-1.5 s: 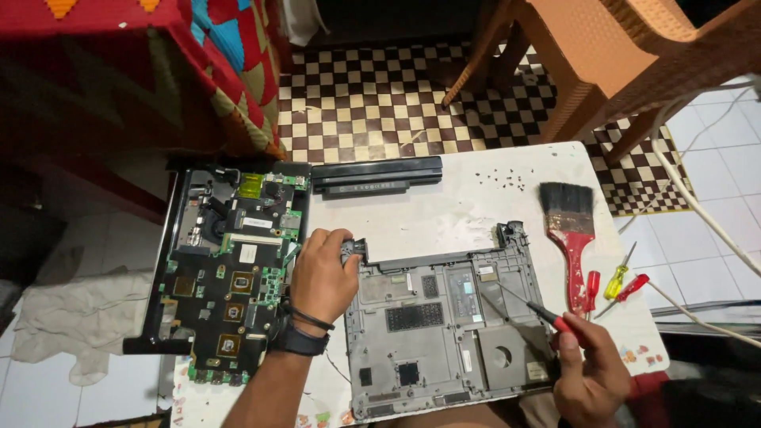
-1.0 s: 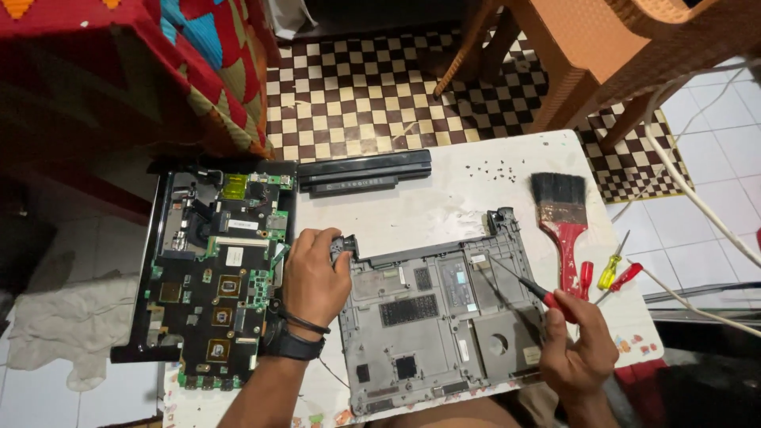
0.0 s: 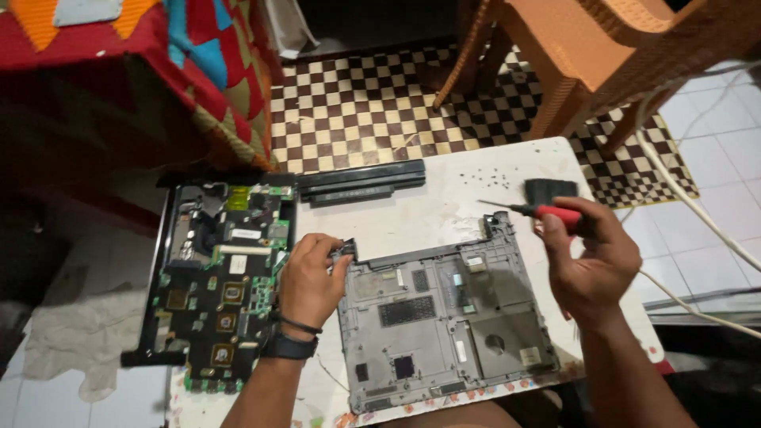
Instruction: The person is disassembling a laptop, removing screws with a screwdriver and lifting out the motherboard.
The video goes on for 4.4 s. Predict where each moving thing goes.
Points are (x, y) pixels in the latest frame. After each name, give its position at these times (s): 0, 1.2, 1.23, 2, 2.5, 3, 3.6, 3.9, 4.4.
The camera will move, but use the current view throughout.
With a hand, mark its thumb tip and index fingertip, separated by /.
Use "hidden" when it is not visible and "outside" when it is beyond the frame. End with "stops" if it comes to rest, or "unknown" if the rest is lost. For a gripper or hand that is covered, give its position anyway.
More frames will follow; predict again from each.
red-handled screwdriver: (535, 212) (345, 231) (345, 231) (399, 221) (571, 257) (559, 261) (546, 264) (545, 264) (556, 264)
black and green laptop motherboard: (230, 285) (230, 285) (230, 285) (230, 285) (230, 285) (238, 287) (242, 278) (243, 282) (283, 292)
left hand: (349, 257)/(342, 247) (346, 257)/(335, 248) (346, 258)/(335, 247) (351, 258)/(340, 251) (314, 242)/(294, 222) (271, 268)/(207, 235) (284, 269)/(218, 235) (285, 278)/(224, 236) (334, 309)/(283, 242)
right hand: (552, 215)/(559, 202) (350, 231)/(347, 228) (348, 231)/(347, 228) (416, 227)/(413, 209) (615, 234)/(593, 249) (597, 235)/(577, 252) (580, 237)/(568, 255) (576, 236)/(565, 255) (585, 240)/(570, 259)

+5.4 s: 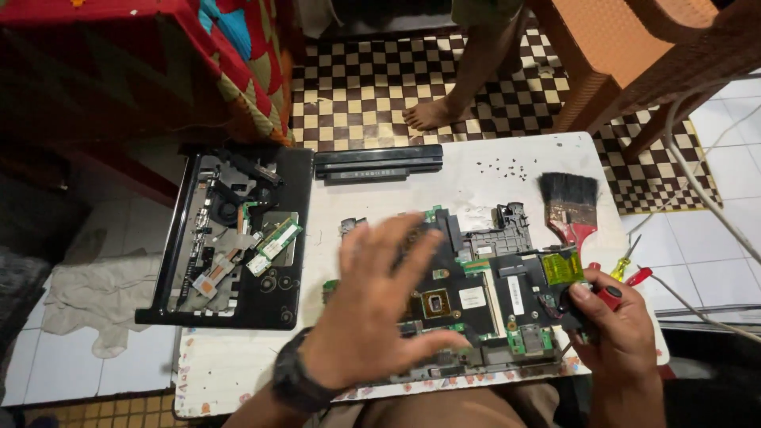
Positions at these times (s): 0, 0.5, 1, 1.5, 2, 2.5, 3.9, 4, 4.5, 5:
red-handled screwdriver: (604, 295) (610, 295) (594, 303) (587, 304) (581, 306) (574, 307) (575, 319) stops
black and green laptop motherboard: (458, 295) (456, 284) (452, 285) (475, 322) (462, 295) (441, 288) (443, 300) stops
left hand: (466, 341)/(441, 230) (360, 298)/(333, 266) (368, 296)/(345, 265) (338, 318)/(351, 319) (359, 314)/(351, 302) (365, 299)/(341, 273) (366, 312)/(341, 281) stops
right hand: (576, 287)/(574, 287) (583, 286)/(576, 286) (562, 297)/(573, 273) (617, 343)/(602, 293) (575, 303)/(596, 282) (537, 302)/(547, 279) (537, 313)/(546, 285) stops

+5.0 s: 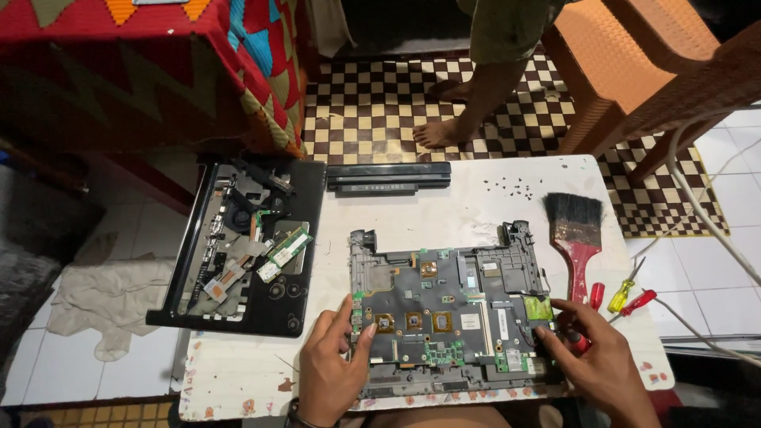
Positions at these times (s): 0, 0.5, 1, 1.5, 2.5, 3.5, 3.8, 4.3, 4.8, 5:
red-handled screwdriver: (577, 342) (578, 338) (579, 339) (577, 337) (577, 339) (568, 317) (564, 309) (565, 315) (578, 335) (579, 334)
left hand: (370, 330)/(347, 293) (360, 325)/(351, 302) (360, 325)/(351, 301) (361, 325)/(353, 304) (356, 322)/(351, 301) (354, 325)/(347, 295) (353, 326)/(345, 292) (356, 325)/(353, 300) (366, 324)/(360, 328) (367, 325)/(359, 329)
right hand: (541, 333)/(550, 305) (542, 331)/(549, 307) (544, 330)/(550, 305) (543, 331)/(549, 305) (548, 329)/(550, 304) (545, 309)/(547, 290) (542, 301)/(544, 281) (543, 305)/(545, 287) (551, 322)/(554, 304) (551, 325)/(555, 310)

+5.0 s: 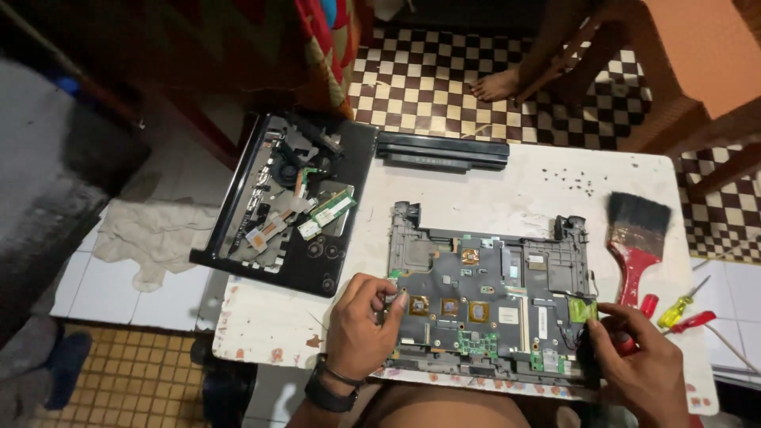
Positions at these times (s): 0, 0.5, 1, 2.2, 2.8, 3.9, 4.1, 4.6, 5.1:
red-handled screwdriver: (621, 341) (706, 344) (674, 328) (634, 337) (646, 373) (598, 370) (616, 362) (575, 336) (514, 314)
heatsink with copper heat pipe: (275, 224) (275, 224) (275, 224) (281, 207) (453, 266) (516, 316) (520, 316) (499, 304) (470, 295)
left hand: (403, 296)/(394, 298) (400, 293)/(388, 281) (396, 293)/(391, 274) (290, 218)/(283, 208) (455, 327)/(440, 310) (464, 299)/(467, 299) (469, 306)/(468, 309) (452, 311)/(451, 290) (432, 307)/(426, 296)
right hand: (592, 327)/(597, 313) (707, 320)/(701, 299) (668, 311)/(666, 302) (598, 347)/(616, 317) (602, 352)/(604, 337) (560, 354)/(564, 361) (569, 347)/(577, 324) (538, 338)/(549, 299) (501, 329)/(504, 286)

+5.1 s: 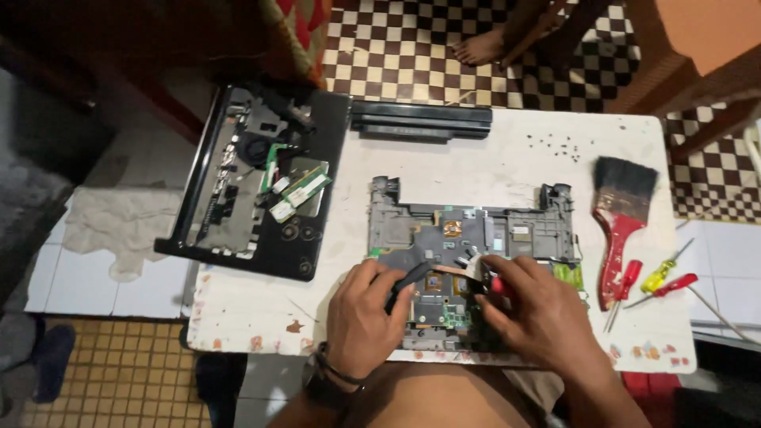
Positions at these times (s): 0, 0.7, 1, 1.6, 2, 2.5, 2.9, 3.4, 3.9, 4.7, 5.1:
red-handled screwdriver: (495, 287) (537, 316) (550, 337) (555, 318) (527, 319) (504, 305) (485, 306) (480, 303) stops
heatsink with copper heat pipe: (449, 270) (453, 263) (457, 272) (450, 318) (437, 298) (426, 281) (417, 278) stops
left hand: (410, 286)/(403, 274) (394, 283)/(389, 272) (388, 299)/(382, 291) (392, 277)/(395, 262) (387, 243)/(385, 216) (388, 225)/(379, 198) (376, 224)/(370, 198) (374, 225)/(366, 200) (370, 223)/(365, 203) stops
right hand: (481, 302)/(484, 259) (508, 339)/(523, 295) (543, 340)/(539, 296) (526, 312)/(533, 315) (500, 311)/(498, 326) (479, 304)/(490, 304) (465, 308)/(478, 292) (459, 307)/(464, 273) stops

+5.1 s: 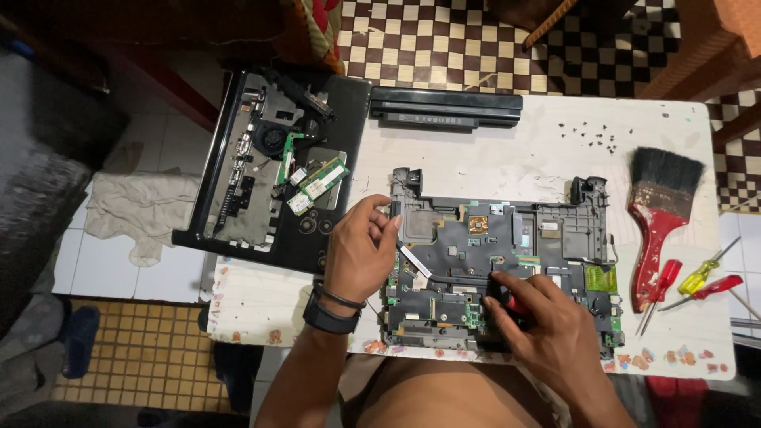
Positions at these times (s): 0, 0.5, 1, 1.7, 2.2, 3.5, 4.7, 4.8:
red-handled screwdriver: (512, 302) (511, 301) (555, 297) (580, 288) (526, 307) (614, 275) (630, 281) (630, 278)
left hand: (397, 219)/(390, 204) (396, 220)/(389, 205) (395, 211)/(384, 200) (391, 209)/(384, 200) (414, 223)/(408, 211) (344, 247)/(337, 232) (268, 189)/(270, 168) (276, 180)/(269, 163)
right hand: (489, 307)/(494, 276) (488, 306)/(496, 273) (534, 306)/(538, 271) (565, 294)/(568, 265) (508, 314)/(514, 298) (599, 274)/(606, 246) (656, 243)/(673, 213) (657, 239)/(675, 212)

